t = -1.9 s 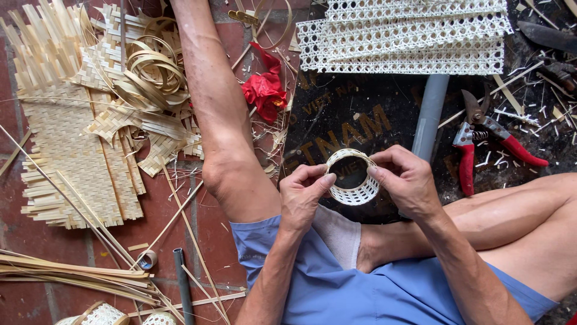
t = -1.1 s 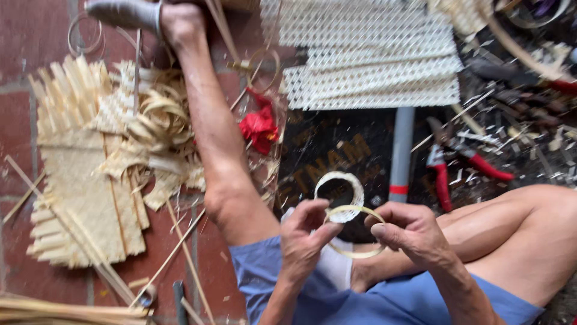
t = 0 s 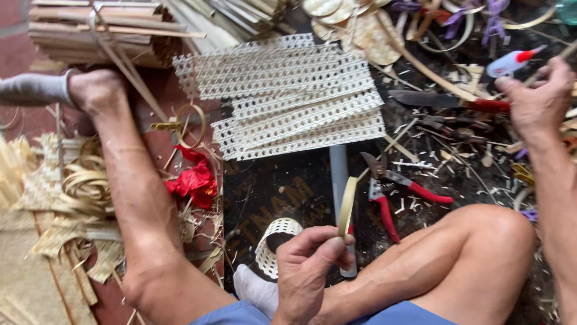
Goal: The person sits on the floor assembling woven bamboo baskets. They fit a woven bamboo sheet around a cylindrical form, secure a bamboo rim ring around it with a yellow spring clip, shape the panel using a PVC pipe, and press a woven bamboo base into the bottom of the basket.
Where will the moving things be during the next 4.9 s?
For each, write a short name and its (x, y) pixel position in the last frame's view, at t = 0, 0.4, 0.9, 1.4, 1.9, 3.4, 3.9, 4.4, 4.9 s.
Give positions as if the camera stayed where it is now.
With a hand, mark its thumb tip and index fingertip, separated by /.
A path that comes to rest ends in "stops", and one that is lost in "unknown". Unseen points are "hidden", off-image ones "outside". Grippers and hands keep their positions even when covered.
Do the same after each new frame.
bamboo rim ring: (347, 208) (334, 201) (327, 219) (318, 226) (323, 223) (307, 212) (330, 191) (326, 221) (350, 246)
glue bottle with red cap: (511, 62) (473, 128) (403, 246) (383, 252) (377, 254) (497, 59) stops
left hand: (335, 242)/(342, 237) (329, 233)/(334, 227) (328, 253)/(319, 244) (322, 254)/(305, 257) (326, 251)/(306, 254) (303, 220)/(285, 222) (327, 224)/(302, 228) (325, 256)/(298, 259) (350, 288)/(316, 290)
right hand: (494, 75)/(523, 56) (434, 121)/(455, 97) (405, 264)/(402, 223) (395, 263)/(379, 236) (405, 259)/(376, 240) (572, 60)/outside unknown

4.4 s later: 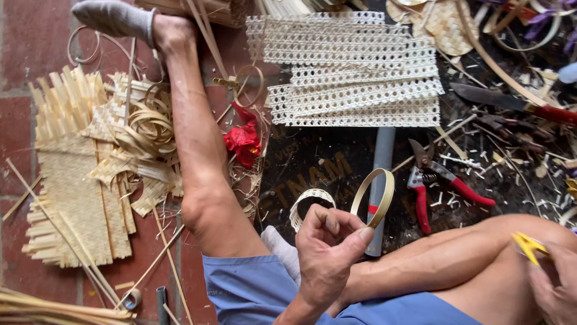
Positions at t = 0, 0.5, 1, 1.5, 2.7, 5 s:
bamboo rim ring: (372, 199) (396, 224) (392, 238) (374, 301) (396, 297) hidden
yellow spring clip: hidden (415, 261) (412, 282) (411, 315) (410, 258) hidden
left hand: (366, 231)/(337, 230) (389, 264)/(353, 259) (384, 272)/(355, 259) (359, 280)/(355, 260) (360, 262)/(369, 242) (135, 122)/(139, 130)

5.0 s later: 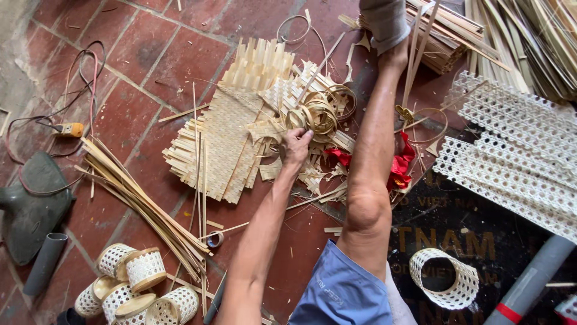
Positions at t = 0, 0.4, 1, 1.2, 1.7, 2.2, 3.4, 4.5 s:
white woven cane cylinder: (444, 279) (444, 279) (444, 279) (444, 279) (444, 279) (446, 305) (444, 287) (444, 287)
bamboo rim ring: (299, 122) (292, 148) outside outside outside (446, 299) (446, 281) (447, 278)
left hand: (314, 118)/(310, 125) (301, 154)/(306, 143) outside outside (411, 318)/(421, 296) (424, 283)/(425, 271) (437, 247)/(457, 257) (436, 248)/(435, 251)

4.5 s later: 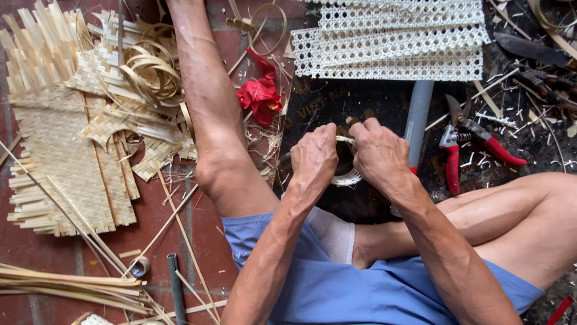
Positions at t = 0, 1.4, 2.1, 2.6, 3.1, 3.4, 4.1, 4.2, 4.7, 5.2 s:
long flat bamboo strip: hidden hidden outside outside outside outside (543, 74) outside outside (546, 267)
grey PVC pipe with red tape: (416, 140) (416, 140) (416, 140) (416, 140) (416, 140) (416, 140) (416, 140) (416, 140) (415, 173) (433, 257)
left hand: (327, 135)/(329, 138) (328, 171)/(329, 149) (325, 177)/(323, 161) (261, 176)/(257, 167) (234, 168)/(228, 163) (252, 166)/(245, 162) (372, 200)/(370, 180) (403, 191)/(402, 168) (436, 159)/(429, 124) (444, 264)/(426, 195)
right hand: (357, 144)/(356, 137) (350, 143)/(358, 144) (367, 164)/(367, 162) (421, 146)/(415, 143) (288, 22)/(294, 29) outside (439, 91)/(434, 95) (494, 128)/(488, 130) (562, 248)/(570, 238) (525, 262)/(509, 254)

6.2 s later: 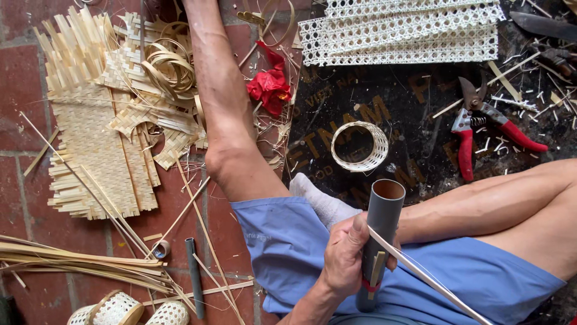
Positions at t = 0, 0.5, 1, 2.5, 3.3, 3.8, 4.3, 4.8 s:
long flat bamboo strip: (431, 282) (418, 286) (410, 288) (420, 270) (395, 205) (392, 208) (397, 249) (258, 208)
grey PVC pipe with red tape: (379, 244) (369, 246) (373, 251) (389, 268) (348, 228) (393, 201) (378, 255) (237, 219)
left hand: (355, 220)/(389, 234) (342, 239)/(382, 241) (348, 236)/(389, 247) (363, 254)/(395, 237) (376, 209)/(385, 174) (386, 219)/(387, 181) (388, 240)/(408, 214) (256, 225)/(231, 188)

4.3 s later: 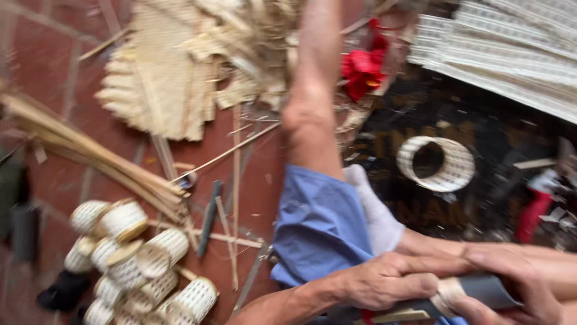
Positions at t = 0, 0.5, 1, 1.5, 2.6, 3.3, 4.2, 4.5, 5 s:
long flat bamboo strip: (447, 296) (331, 199) (323, 171) (388, 193) (338, 139) (349, 148) (392, 141) (436, 144) (393, 159)
grey PVC pipe with red tape: (442, 300) (303, 202) (304, 203) (254, 198) stops
narrow dark grey pipe: (210, 218) (210, 218) (210, 218) (210, 218) (240, 190) (291, 197) (315, 201) (316, 199) (323, 204)
left hand: (439, 284)/(465, 266) (310, 212)/(289, 164) (315, 217)/(298, 198) (243, 184)/(226, 173) (238, 181)/(258, 158) (306, 215)/(294, 172) (321, 217)/(316, 175) (323, 215)/(314, 176) (329, 222)/(321, 184)
right hand: (456, 285)/(485, 244) (378, 220)/(366, 203) (324, 231)/(326, 227) (369, 245)/(367, 237) (308, 208)/(308, 197) (310, 213)/(308, 201) (344, 195)/(348, 189) (344, 198)/(350, 190) (343, 217)/(346, 209)

